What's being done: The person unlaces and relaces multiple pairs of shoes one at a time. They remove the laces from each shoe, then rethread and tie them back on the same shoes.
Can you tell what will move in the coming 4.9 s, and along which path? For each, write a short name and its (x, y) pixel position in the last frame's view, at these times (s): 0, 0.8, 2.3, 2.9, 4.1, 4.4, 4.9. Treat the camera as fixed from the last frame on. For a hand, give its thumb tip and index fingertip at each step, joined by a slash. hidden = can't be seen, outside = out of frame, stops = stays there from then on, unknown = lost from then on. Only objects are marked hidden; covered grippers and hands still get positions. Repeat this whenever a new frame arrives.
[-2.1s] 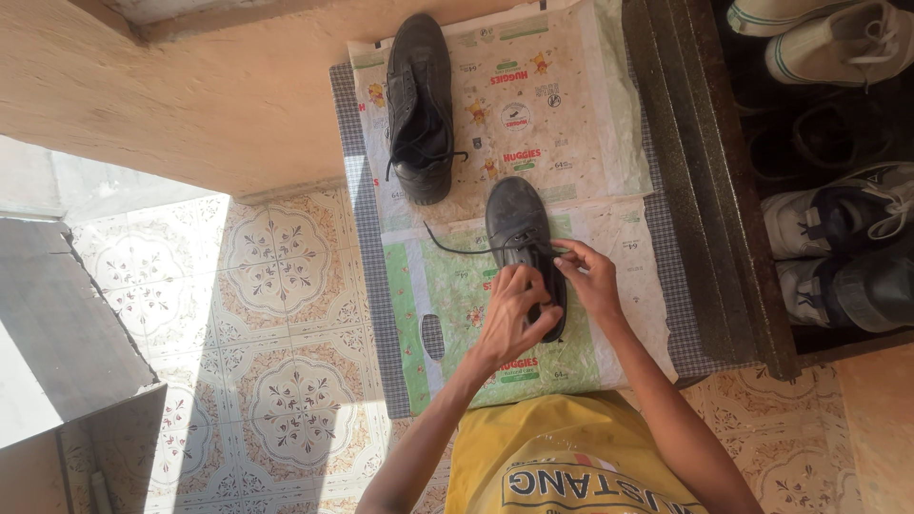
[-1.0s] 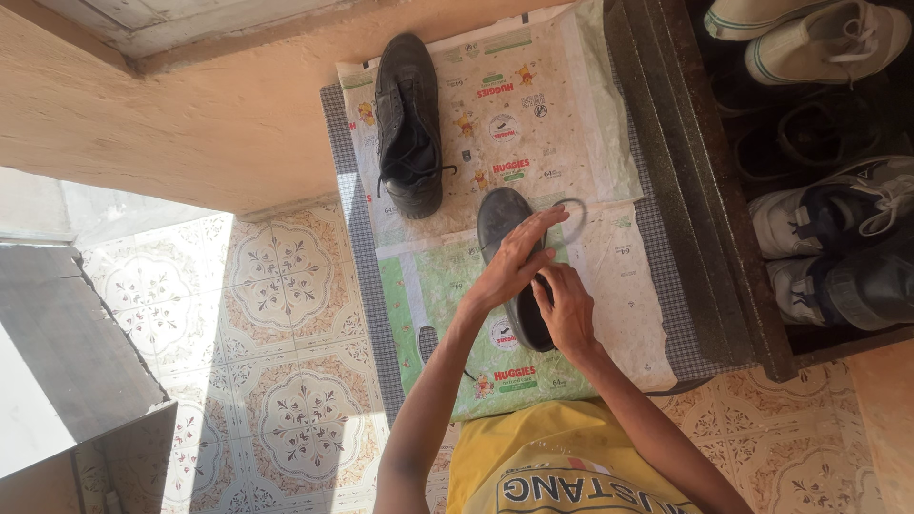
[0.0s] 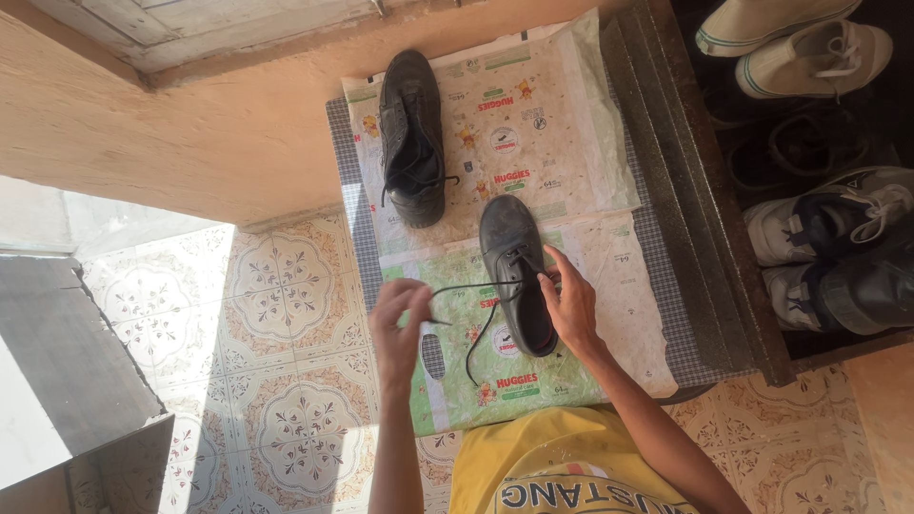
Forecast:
black low-cut shoe: (518, 273) (518, 277) (504, 289) (508, 282) (501, 284) (501, 284) (510, 277)
black shoelace: (468, 287) (459, 245) (470, 302) (493, 299) (410, 314) (436, 288) (549, 281)
left hand: (429, 292)/(433, 311) (445, 229)/(443, 249) (466, 314)/(456, 325) (490, 286)/(485, 271) (362, 295)/(371, 314) (389, 272)/(389, 283) (551, 327)/(552, 317)
right hand: (543, 277)/(551, 248) (544, 287)/(533, 248) (537, 277)/(522, 253) (538, 275)/(528, 254) (457, 318)/(453, 263) (500, 269)/(503, 283) (554, 309)/(554, 293)

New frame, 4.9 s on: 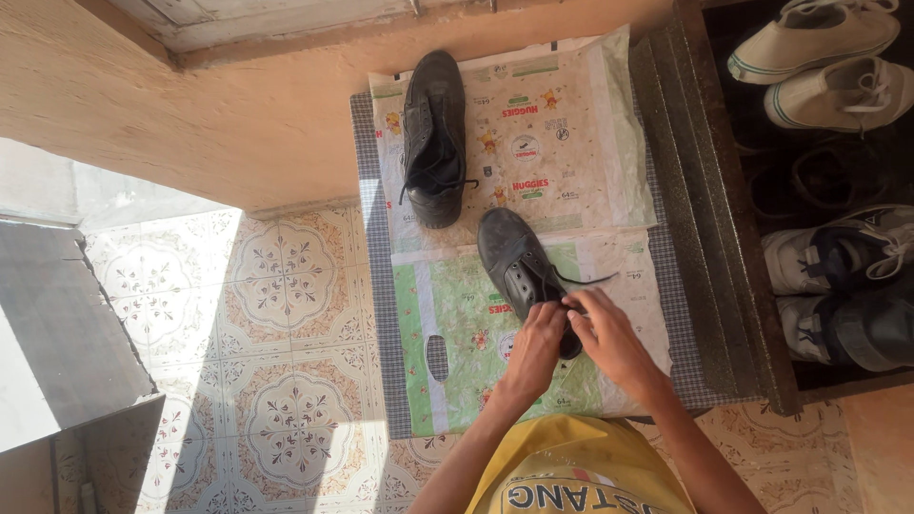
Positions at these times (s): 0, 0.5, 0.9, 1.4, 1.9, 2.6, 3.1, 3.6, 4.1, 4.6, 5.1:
black low-cut shoe: (527, 278) (525, 272) (526, 275) (524, 270) (530, 273) (498, 117) stops
black leather shoe: (874, 328) (874, 328) (874, 328) (874, 328) (874, 328) (879, 308) (766, 230) (562, 256) stops
black shoelace: hidden hidden hidden hidden hidden hidden (855, 232) (576, 241) (574, 240) (573, 234) (573, 256)
left hand: (563, 331)/(566, 321) (564, 279)/(553, 259) (537, 315)/(530, 314) (550, 351)/(550, 344) (570, 344)/(564, 344) (485, 187)/(486, 162) (562, 238)/(563, 221) (563, 266)/(562, 248) (588, 268)/(583, 262) (591, 252)/(586, 251) (582, 271)/(578, 255)
right hand: (570, 313)/(569, 297) (557, 335)/(546, 321) (587, 307)/(581, 266) (562, 339)/(549, 312) (600, 313)/(596, 291) (858, 325)/outside (781, 354)/(816, 353) (591, 348)/(596, 332) (592, 307)/(613, 269) (583, 290)/(611, 252) (588, 265)/(585, 263)

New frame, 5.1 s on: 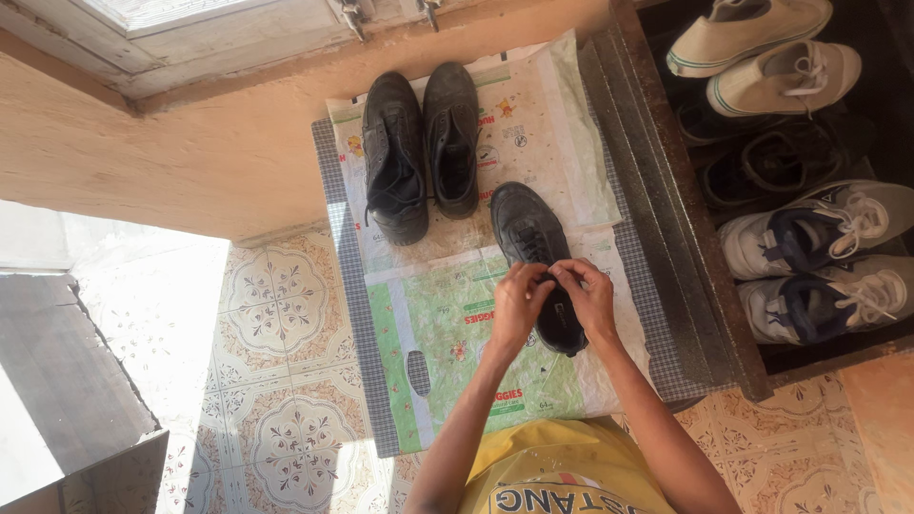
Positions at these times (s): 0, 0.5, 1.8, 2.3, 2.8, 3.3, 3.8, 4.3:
black shoelace: (540, 261) (538, 266) (533, 263) (571, 257) (528, 257) (522, 259) (518, 248) (518, 256)
left hand: (548, 275)/(543, 260) (545, 274)/(534, 273) (534, 271)/(535, 271) (537, 283)/(528, 263) (470, 271)/(456, 246) (517, 261)/(514, 274) (541, 285)/(536, 262) (551, 292)/(545, 276)
right hand: (557, 268)/(553, 266) (540, 288)/(546, 274) (549, 287)/(545, 271) (619, 242)/(607, 240) (542, 296)/(559, 255) (550, 292)/(566, 249) (559, 275)/(580, 243) (563, 275)/(583, 237)

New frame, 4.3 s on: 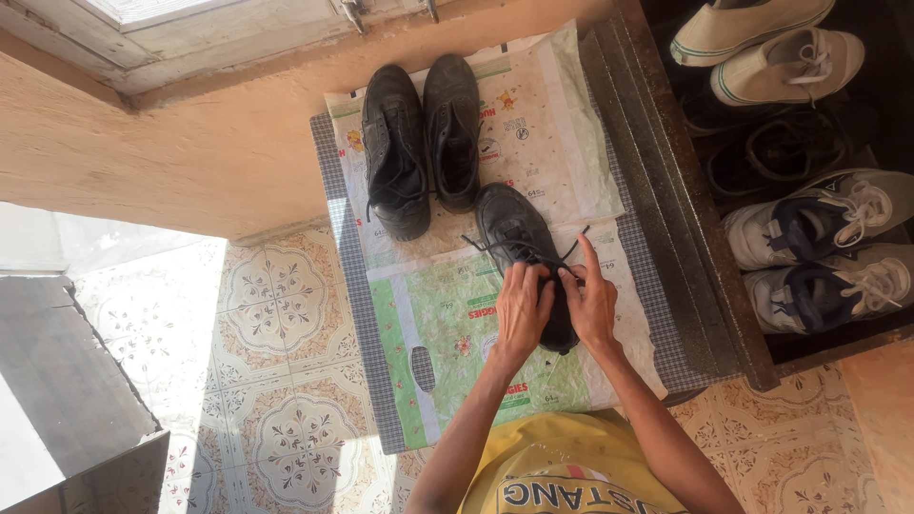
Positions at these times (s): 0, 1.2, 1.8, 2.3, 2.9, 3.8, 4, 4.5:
black shoelace: (520, 253) (518, 265) (516, 256) (517, 260) (526, 261) (518, 252) (489, 208) (528, 227)
left hand: (554, 289)/(547, 273) (526, 300)/(527, 315) (525, 260)/(520, 259) (503, 225)/(482, 202) (544, 289)/(541, 294) (517, 248)/(516, 274) (509, 220)/(495, 204) (537, 268)/(529, 255)
right hand: (565, 271)/(585, 233) (557, 275)/(558, 249) (555, 281)/(552, 257) (553, 285)/(563, 243) (555, 273)/(572, 242) stops

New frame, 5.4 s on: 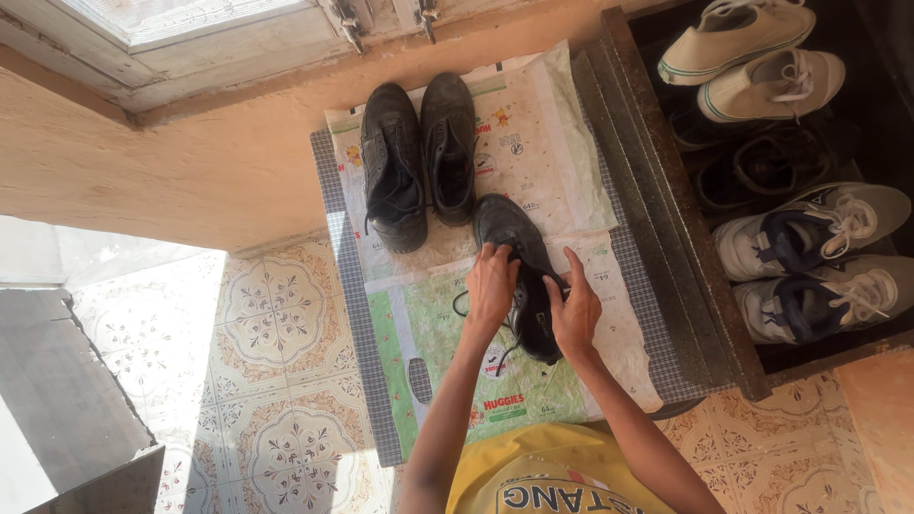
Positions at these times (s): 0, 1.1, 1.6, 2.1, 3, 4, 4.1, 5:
black leather shoe: (521, 274) (522, 270) (521, 276) (521, 275) (498, 308) (519, 275) (517, 275) (536, 227)
black shoelace: (478, 290) (533, 213) (464, 309) (491, 320) (504, 295) (512, 339) (515, 340) (555, 280)
left hand: (515, 259)/(509, 249) (522, 266)/(518, 253) (402, 324)/(426, 351) (508, 252)/(503, 239) (474, 291)/(468, 290) (512, 342)/(502, 315) (514, 340)/(509, 320) (549, 318)/(549, 311)
right hand: (549, 279)/(567, 249) (549, 276)/(561, 251) (550, 276)/(564, 251) (550, 276)/(564, 250) (540, 294)/(533, 305) (554, 329)/(571, 293) (553, 334)/(569, 304) (565, 278)/(570, 243)

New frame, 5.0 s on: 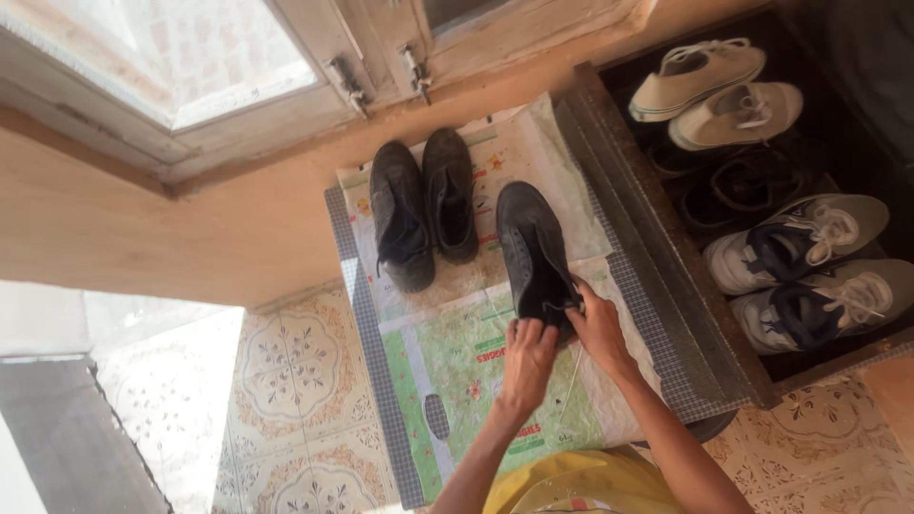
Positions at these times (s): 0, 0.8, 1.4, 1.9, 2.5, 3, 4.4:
black leather shoe: (536, 257) (513, 181) stops
grey and navy sneaker: (824, 307) (806, 330) (836, 319) (559, 306) (497, 330) stops
white shoelace: (861, 298) (861, 298) (894, 312) (556, 294) (495, 319) stops
left hand: (554, 345)/(553, 337) (639, 302)/(657, 268) (708, 330)/(703, 294) (543, 332)/(498, 286) (517, 344)/(504, 342) (479, 333)/(488, 339) (523, 345)/(507, 326)
right hand: (567, 306)/(569, 272) (727, 346)/(759, 337) (806, 360)/(830, 347) (609, 399)/(583, 376) (537, 356)/(528, 339) (531, 353)/(520, 334) (536, 347)/(532, 306)

